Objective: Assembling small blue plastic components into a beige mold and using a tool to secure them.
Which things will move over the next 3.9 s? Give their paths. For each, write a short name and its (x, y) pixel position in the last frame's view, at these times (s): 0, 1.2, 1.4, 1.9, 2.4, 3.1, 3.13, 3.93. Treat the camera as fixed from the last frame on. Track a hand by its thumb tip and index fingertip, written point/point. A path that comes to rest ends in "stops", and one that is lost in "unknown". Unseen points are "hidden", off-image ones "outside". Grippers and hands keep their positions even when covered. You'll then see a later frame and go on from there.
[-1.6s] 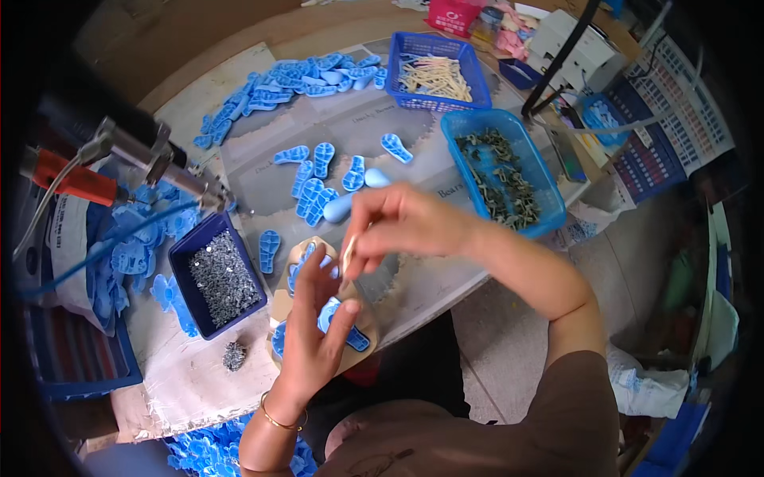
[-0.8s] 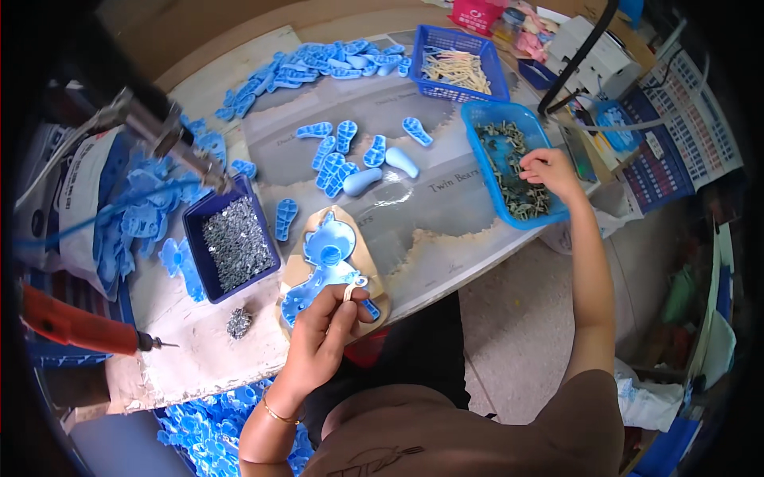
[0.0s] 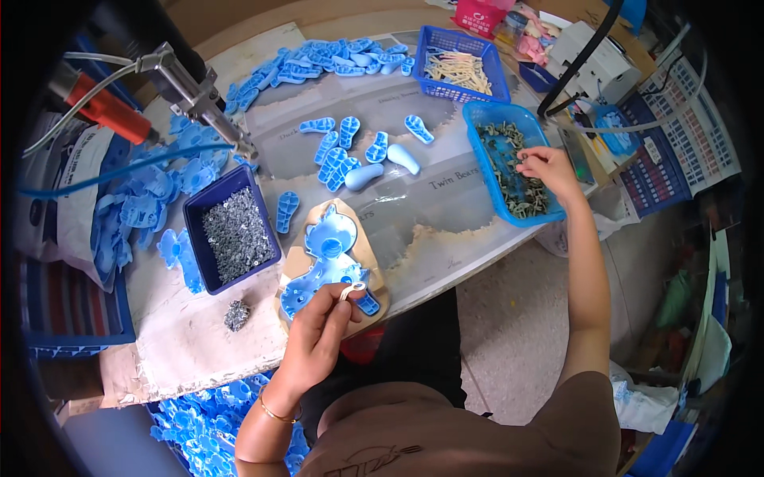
orange electric screwdriver: (107, 110) (107, 110) (107, 110) (107, 110) (107, 110) (107, 110) (107, 110) (161, 146)
cream plastic lever with ring end: (350, 291) (329, 290) (318, 286) (321, 284) stops
small dark metal spring: (521, 157) (336, 284) (338, 275) stops
left hand: (345, 305)/(358, 290) (344, 300)/(334, 288) (317, 304)/(296, 272) (315, 299)/(301, 282) (315, 301)/(305, 289) (301, 289)/(293, 281) (289, 282)/(283, 277) (256, 246)/(253, 246)
right hand: (523, 156)/(516, 154) (346, 289)/(333, 277) (345, 271)/(337, 255) (348, 271)/(343, 261) (352, 276)/(344, 267) (140, 212)/(137, 167) (128, 189)/(131, 129) (154, 199)/(162, 163)

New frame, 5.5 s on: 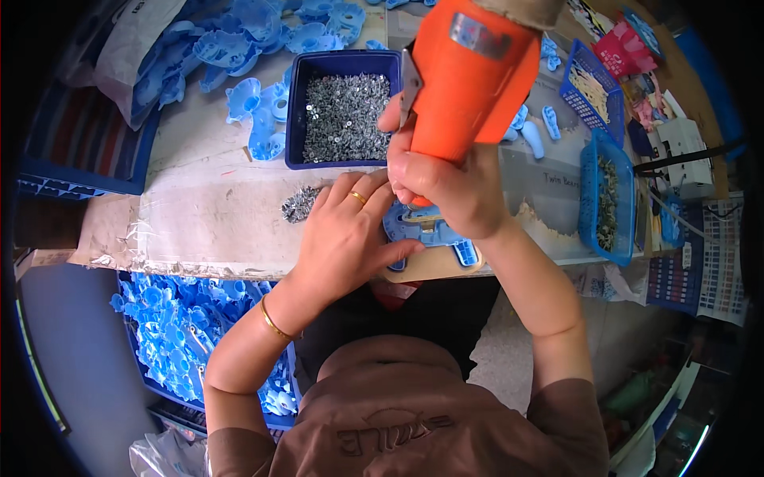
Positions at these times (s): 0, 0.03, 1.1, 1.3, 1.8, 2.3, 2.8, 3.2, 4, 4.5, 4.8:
orange electric screwdriver: (466, 78) (467, 80) outside stops
black auto-feed screwdriver with blue hose: outside outside outside (516, 11) (559, 140) (576, 32) outside stops
blue cat-shaped body shell: (427, 224) (427, 224) (427, 224) (427, 224) (427, 224) (464, 206) hidden hidden hidden hidden hidden
cream plastic lever with ring end: (423, 218) (423, 218) (423, 218) (423, 218) (437, 222) (450, 226) hidden hidden hidden hidden hidden
blue plastic toy leg: hidden hidden hidden hidden hidden hidden hidden hidden (505, 167) (469, 188) (458, 209)
blue plastic toy leg: hidden hidden hidden hidden hidden hidden hidden hidden hidden (507, 51) (529, 67)
left hand: (410, 236)/(394, 193) (411, 239)/(394, 193) (418, 252)/(422, 221) (429, 254)/(435, 229) (439, 248)/(444, 228) (428, 252)/(434, 240) (175, 365)/(163, 349) (291, 323)/(298, 288) (484, 186)/(500, 161) (452, 208)/(464, 180) (439, 224)/(456, 197)

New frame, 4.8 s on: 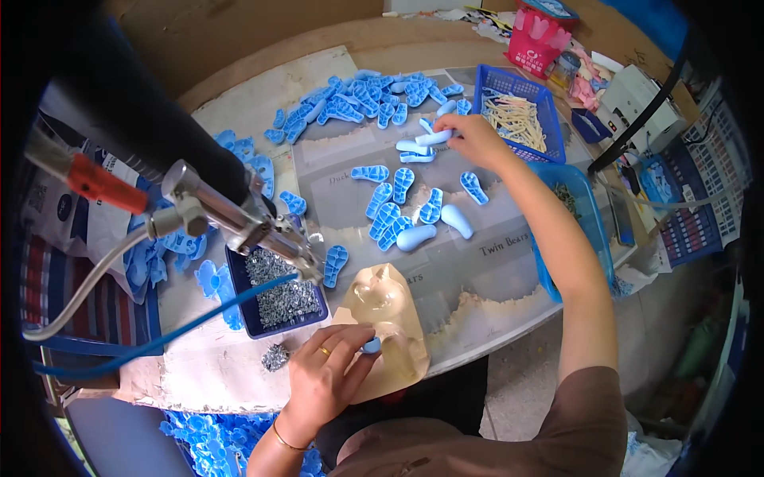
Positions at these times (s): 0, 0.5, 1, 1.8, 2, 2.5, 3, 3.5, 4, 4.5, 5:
blue plastic toy leg: (371, 346) (335, 359) (348, 383) stops
blue plastic toy leg: (433, 137) (424, 285) (403, 355) (408, 366) stops
blue cat-shaped body shell: hidden hidden hidden (339, 353) (372, 332) stops
cream plastic lever with ring end: hidden hidden hidden hidden hidden hidden hidden hidden (506, 113) (417, 329) (409, 349)
left hand: (370, 354)/(369, 334) (336, 385)/(344, 369) (325, 387)/(322, 370) (313, 394)/(315, 384) (348, 380)/(347, 362) (356, 382)/(348, 345) (352, 386)/(348, 363) (367, 375)/(370, 356) (376, 371)/(381, 354) (423, 343)/(430, 326) (407, 358)/(421, 348)
right hand: (449, 143)/(440, 136) (428, 282)/(422, 266) (399, 346)/(387, 333) (382, 381)/(361, 372) (388, 372)/(358, 360) (388, 374)/(370, 365) (521, 130)/(521, 126) (508, 126)/(507, 119) (509, 117)/(499, 106) (434, 326)/(428, 321) (536, 212)/(538, 200)

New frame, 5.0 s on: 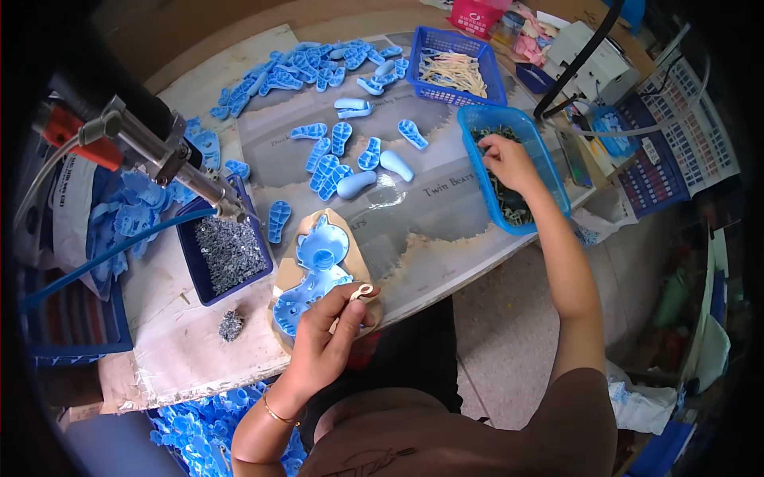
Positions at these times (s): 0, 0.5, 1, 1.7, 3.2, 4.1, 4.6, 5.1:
orange electric screwdriver: (81, 137) (81, 137) (81, 137) (81, 137) (81, 137) (81, 137) (112, 201) (159, 166)
cream plastic lever with ring end: (358, 293) (353, 301) (345, 302) (333, 298) (311, 299) stops
small dark metal spring: hidden hidden (509, 169) (394, 211) (331, 287) stops
left hand: (357, 302)/(371, 292) (353, 310)/(367, 298) (346, 313)/(358, 300) (337, 308)/(350, 294) (308, 314)/(290, 289) (310, 309)/(301, 300) (229, 277)/(225, 277) (245, 253)/(231, 255)
right hand: (484, 157)/(485, 146) (499, 191)/(500, 172) (508, 161)/(502, 155) (389, 223)/(382, 214) (341, 284)/(337, 272) (282, 303)/(264, 274) (103, 241)/(108, 193) (161, 227)/(158, 184)

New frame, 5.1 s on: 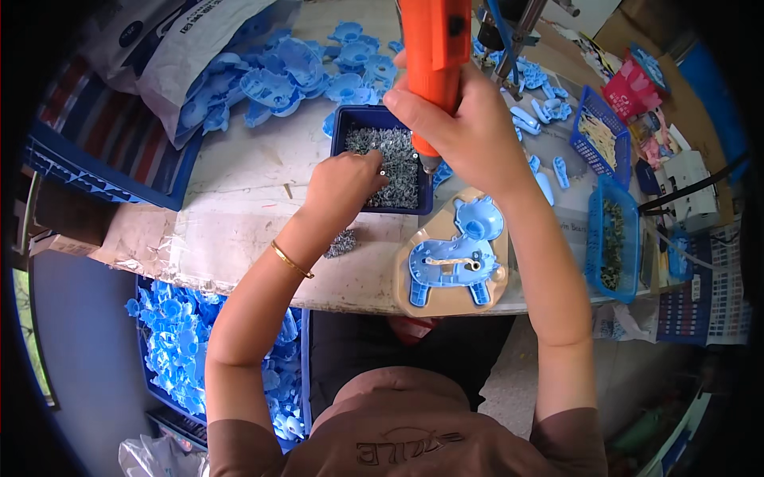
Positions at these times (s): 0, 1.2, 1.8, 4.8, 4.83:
orange electric screwdriver: (434, 54) (467, 97) (474, 111) (174, 52) (174, 52)
blue cat-shaped body shell: (461, 250) (461, 250) (461, 250) (418, 324) (379, 339)
left hand: (382, 183)/(367, 177) (430, 231)/(423, 216) (431, 242)/(420, 231) (353, 346)/(355, 329) (317, 363)/(318, 343)
right hand: (389, 103)/(403, 65) (417, 144)/(405, 111) (426, 159)/(411, 122) (562, 51)/(548, 50) (556, 66)/(550, 65)

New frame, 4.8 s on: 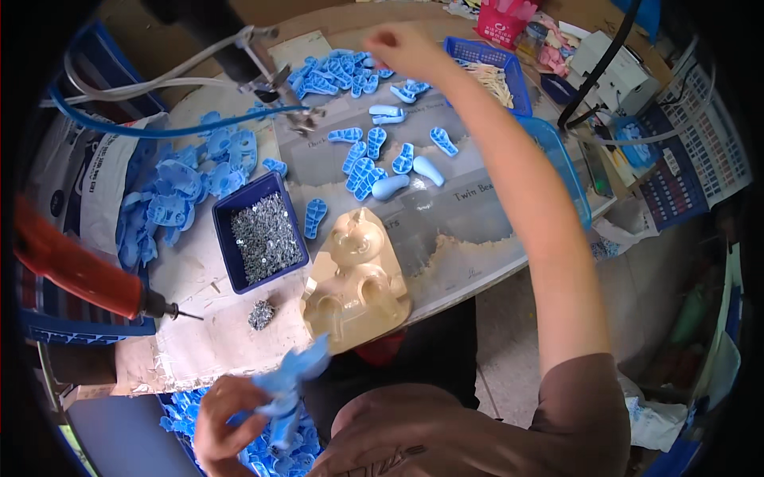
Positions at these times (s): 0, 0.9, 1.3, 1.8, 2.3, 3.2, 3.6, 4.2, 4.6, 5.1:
blue plastic toy leg: hidden hidden hidden (342, 265) (327, 320) stops
blue plastic toy leg: hidden (386, 80) (387, 144) (356, 234) (382, 288) (387, 297) stops
blue cat-shaped body shell: hidden hidden hidden hidden hidden hidden (167, 318) (352, 276) (360, 273) (363, 270)
left hand: (271, 416)/(267, 400) (329, 359)/(330, 336) (386, 347)/(392, 330) (369, 308)/(355, 276) (325, 321)/(328, 305) (169, 231)/(165, 217) (188, 333)/(178, 326) (348, 334)/(334, 300) (343, 331)/(316, 286) (339, 335)/(339, 298)
right hand: (372, 49)/(371, 51) (389, 94)/(391, 87) (405, 163)/(395, 161) (357, 253)/(356, 248) (381, 296)/(380, 283) (378, 290)/(370, 277) (377, 278)/(371, 268) (363, 303)/(354, 294) (375, 314)/(353, 307) (451, 101)/(448, 97)

